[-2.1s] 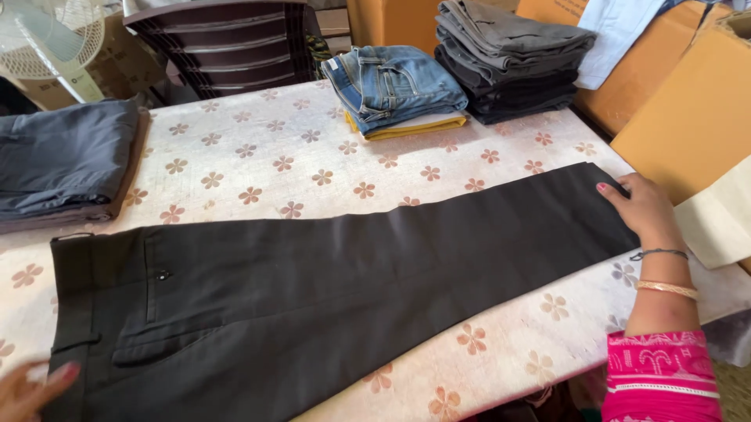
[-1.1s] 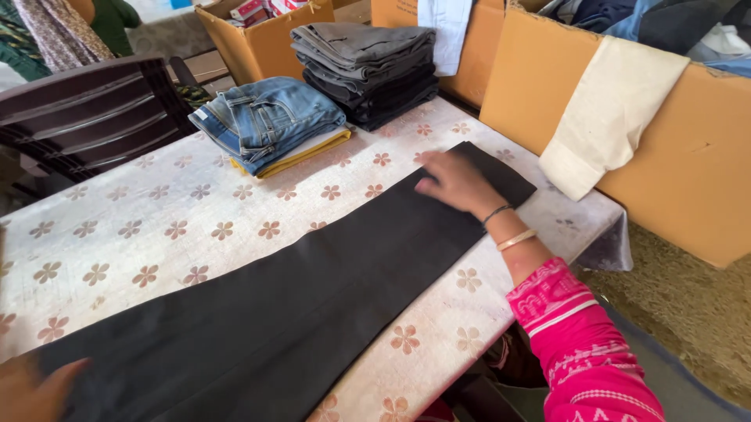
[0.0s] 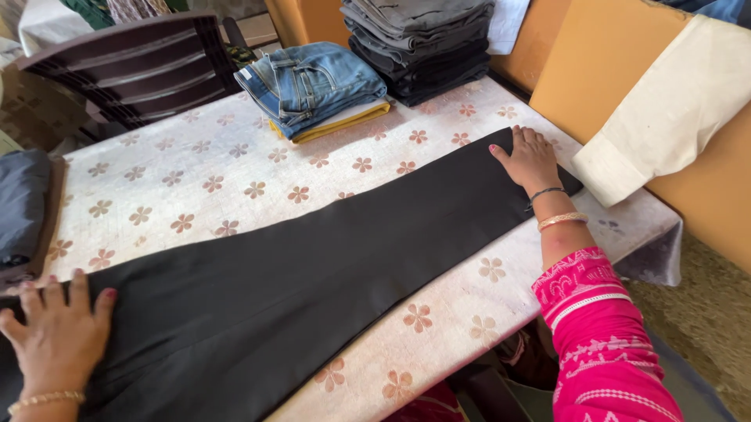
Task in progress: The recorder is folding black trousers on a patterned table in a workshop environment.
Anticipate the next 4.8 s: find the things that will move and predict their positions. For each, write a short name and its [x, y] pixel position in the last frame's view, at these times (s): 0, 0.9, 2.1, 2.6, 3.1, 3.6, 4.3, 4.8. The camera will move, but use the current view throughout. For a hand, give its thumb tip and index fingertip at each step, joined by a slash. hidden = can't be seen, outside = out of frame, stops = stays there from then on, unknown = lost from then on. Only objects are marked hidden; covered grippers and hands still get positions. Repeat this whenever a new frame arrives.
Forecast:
black trousers: [299, 281] [286, 294] [217, 343] [229, 342] [225, 347] [235, 330] [223, 338] [220, 342]
left hand: [115, 294]/[85, 274] outside [120, 338]/[80, 286] [106, 352]/[101, 297] [87, 358]/[58, 329] [95, 342]/[87, 354] [80, 350]/[74, 326] [106, 364]/[98, 323]
right hand: [491, 147]/[519, 125] [514, 162]/[536, 149] [275, 200]/[269, 194] [303, 215]/[309, 213] [297, 220]/[305, 220] [304, 210]/[333, 206] [313, 209]/[336, 205] [307, 219]/[322, 205]

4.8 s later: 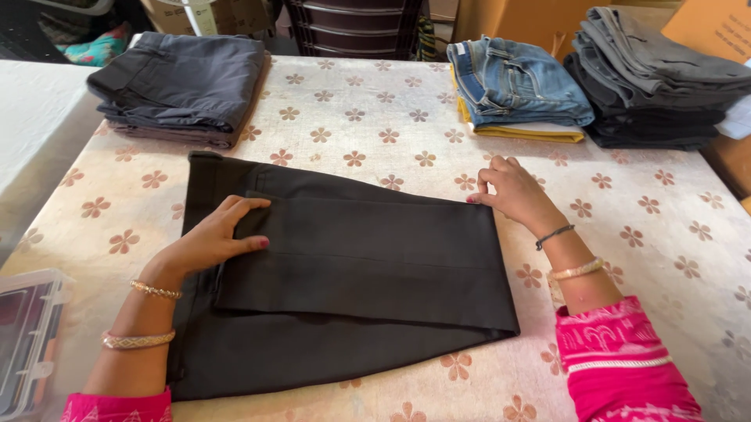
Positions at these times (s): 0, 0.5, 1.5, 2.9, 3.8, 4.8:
black trousers: [350, 272] [340, 274] [331, 268] [346, 269] [339, 269] [336, 268]
left hand: [265, 242]/[270, 206] [254, 260]/[262, 197] [228, 260]/[228, 220] [509, 318]/[510, 318] [323, 238]/[302, 196] [215, 196]/[206, 151]
right hand: [466, 203]/[485, 197] [416, 223]/[437, 222] [459, 231]/[477, 219] [465, 232]/[478, 220] [462, 226]/[480, 216] [417, 256]/[420, 238]

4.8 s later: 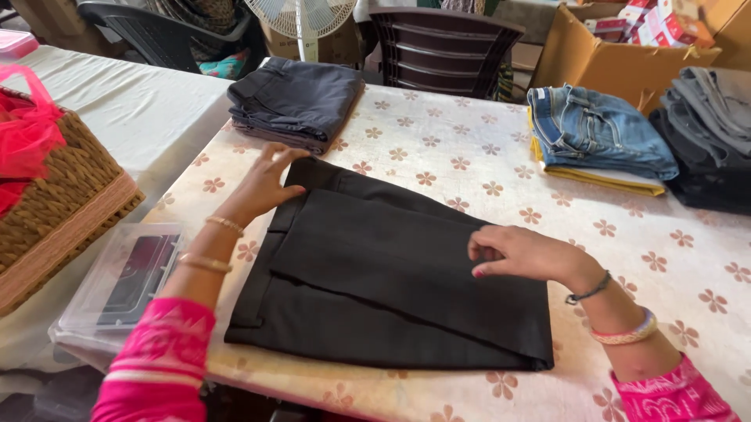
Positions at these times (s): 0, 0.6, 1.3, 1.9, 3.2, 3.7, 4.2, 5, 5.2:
black trousers: [393, 275] [364, 266] [372, 275] [368, 272] [366, 277] [365, 276] [366, 279] [373, 281] [373, 287]
left hand: [303, 193]/[304, 155] [291, 187]/[296, 173] [299, 171]/[297, 169] [311, 175]/[302, 164] [310, 165]/[297, 169] [309, 172]/[303, 173] [308, 167]/[286, 177] [306, 182]/[294, 178] [308, 182]/[296, 178]
right hand: [474, 275]/[479, 259] [340, 196]/[327, 160] [338, 178]/[338, 170] [341, 178]/[339, 167] [329, 180]/[332, 174] [330, 180]/[332, 171] [334, 178]/[333, 168] [333, 222]/[329, 210] [321, 215]/[317, 203]

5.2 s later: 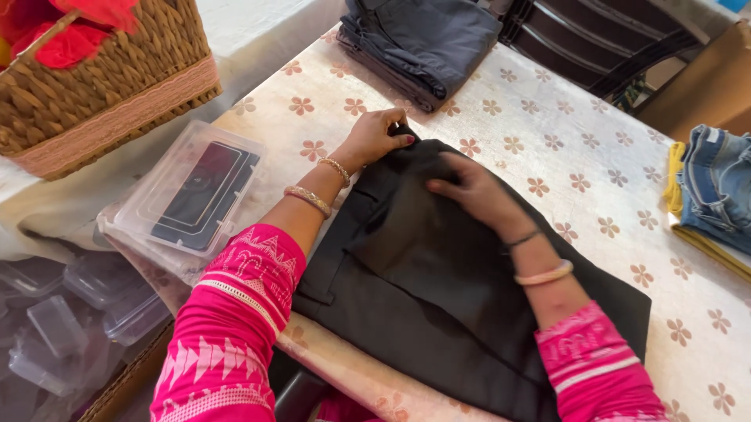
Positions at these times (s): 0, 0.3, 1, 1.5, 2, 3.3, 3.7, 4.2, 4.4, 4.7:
black trousers: [446, 287] [447, 292] [469, 260] [480, 257] [470, 273] [470, 285] [491, 294] [458, 256] [450, 271] [424, 251]
left hand: [412, 140]/[401, 130] [413, 142]/[402, 129] [413, 139]/[402, 126] [414, 136]/[401, 126] [411, 133]/[407, 118] [513, 244]/[526, 207] [484, 255]/[499, 226] [466, 312]/[482, 287] [402, 174]/[427, 177] [400, 226]/[419, 173]
right hand: [429, 192]/[426, 175] [404, 204]/[406, 169] [381, 256]/[385, 246] [420, 299]/[409, 250] [475, 377]/[465, 312] [630, 372]/[632, 328] [671, 352]/[679, 290] [589, 257]/[595, 192] [484, 216]/[479, 160] [530, 186]/[492, 173]

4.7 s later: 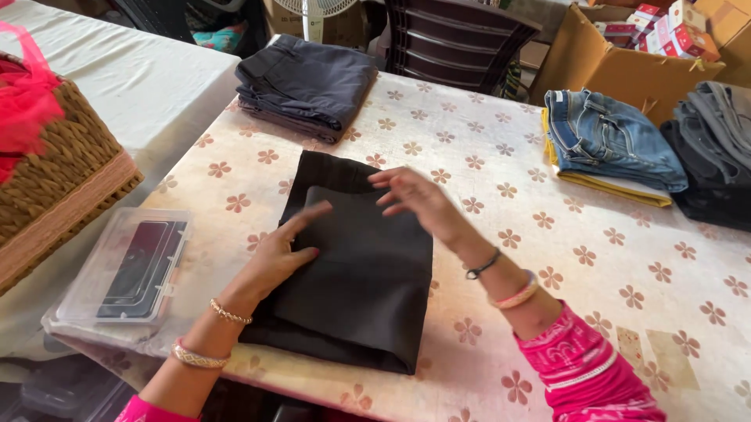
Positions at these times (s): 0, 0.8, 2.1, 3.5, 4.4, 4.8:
black trousers: [346, 267] [344, 266] [344, 259] [357, 275] [536, 274] [573, 286]
left hand: [318, 253]/[319, 203] [292, 253]/[294, 215] [409, 392]/[408, 384] [309, 262]/[277, 225] [449, 250]/[423, 201] [548, 229]/[539, 182]
right hand: [399, 184]/[374, 183] [394, 230]/[394, 193] [390, 243]/[379, 214] [410, 276]/[414, 241] [598, 263]/[589, 226] [620, 269]/[617, 241]

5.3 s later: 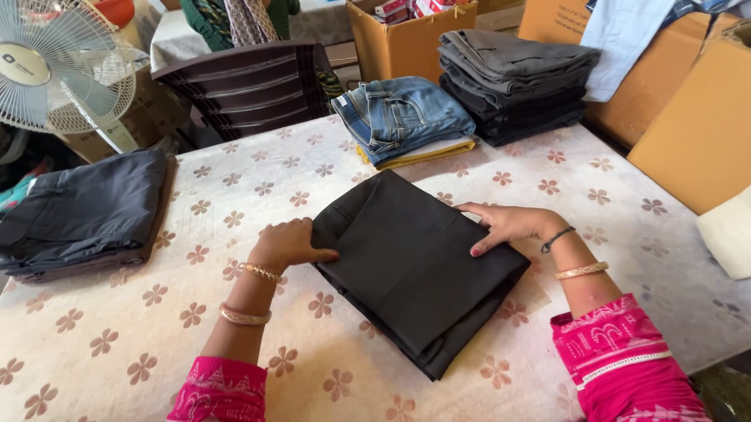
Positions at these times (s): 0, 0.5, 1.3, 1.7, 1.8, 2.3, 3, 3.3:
left hand: [338, 251]/[306, 233] [334, 222]/[315, 231] [328, 233]/[331, 216] [323, 227]/[313, 194] [323, 213]/[300, 187] [353, 237]/[316, 197] [353, 243]/[330, 199] [353, 237]/[323, 199]
right hand: [470, 254]/[450, 214] [483, 258]/[473, 223] [470, 244]/[466, 231] [448, 242]/[435, 206] [450, 240]/[434, 210] [450, 241]/[436, 216] [456, 250]/[441, 227] [466, 257]/[449, 234]

